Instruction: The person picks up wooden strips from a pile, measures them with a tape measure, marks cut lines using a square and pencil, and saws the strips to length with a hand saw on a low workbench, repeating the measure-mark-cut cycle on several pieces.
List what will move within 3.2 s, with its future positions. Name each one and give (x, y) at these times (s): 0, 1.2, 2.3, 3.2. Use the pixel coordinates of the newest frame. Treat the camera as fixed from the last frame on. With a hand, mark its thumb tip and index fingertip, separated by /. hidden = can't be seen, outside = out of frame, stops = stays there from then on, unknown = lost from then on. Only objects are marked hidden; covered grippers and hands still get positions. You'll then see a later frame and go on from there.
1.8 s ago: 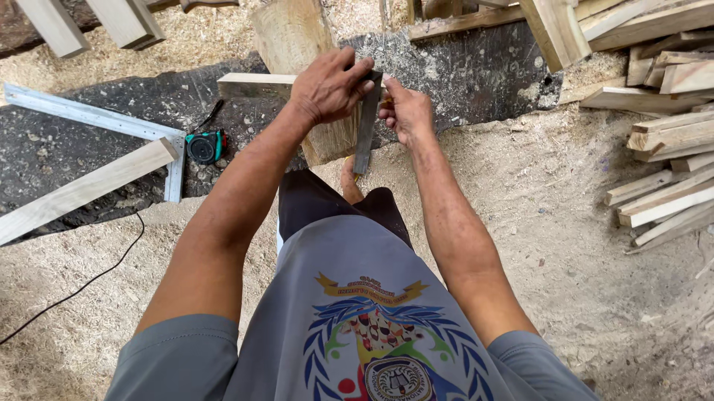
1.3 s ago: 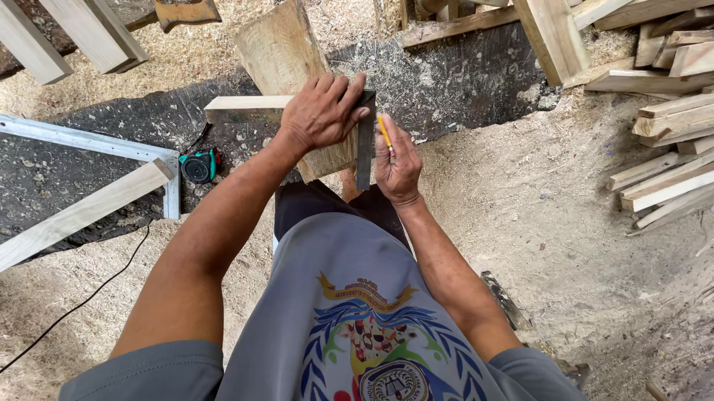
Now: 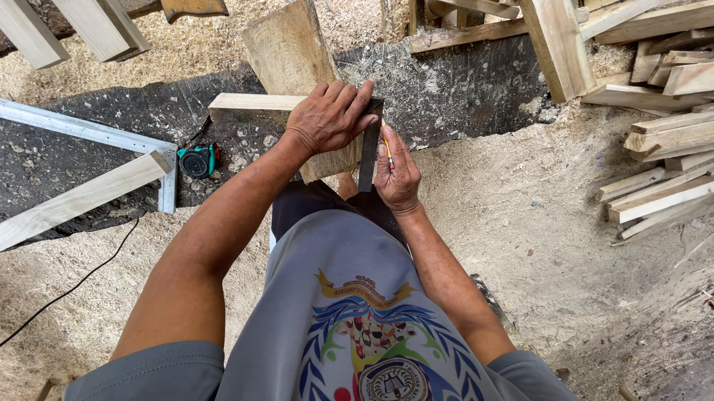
short pale wooden strip: (287, 108) (294, 109) (290, 106) (302, 136)
small dark try square: (370, 137) (267, 58) outside hidden
yellow pencil: (388, 151) (355, 106) hidden hidden
hand saw with wooden handle: (194, 8) (194, 8) outside (435, 127)
left hand: (373, 118)/(369, 77) (218, 29)/(208, 9) (135, 36)/(131, 29) (318, 123)/(338, 91)
right hand: (382, 147)/(387, 128) (341, 124)/(348, 91) (141, 18)/outside (465, 225)/(465, 212)

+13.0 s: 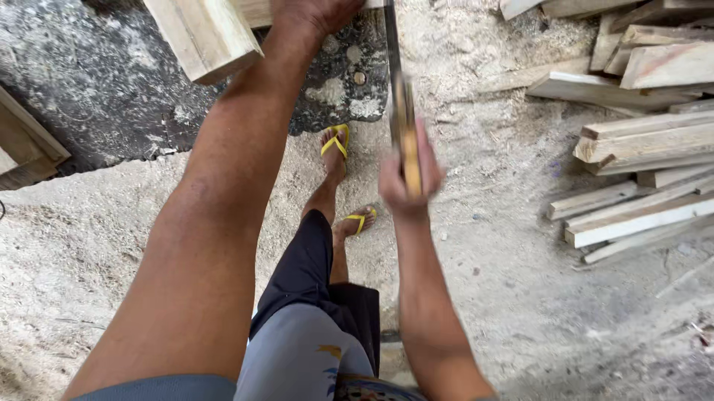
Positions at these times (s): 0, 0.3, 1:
hand saw with wooden handle: (398, 89) (398, 123) (394, 86)
right hand: (399, 124)/(426, 80) (396, 195)/(426, 157) (400, 163)/(416, 129)

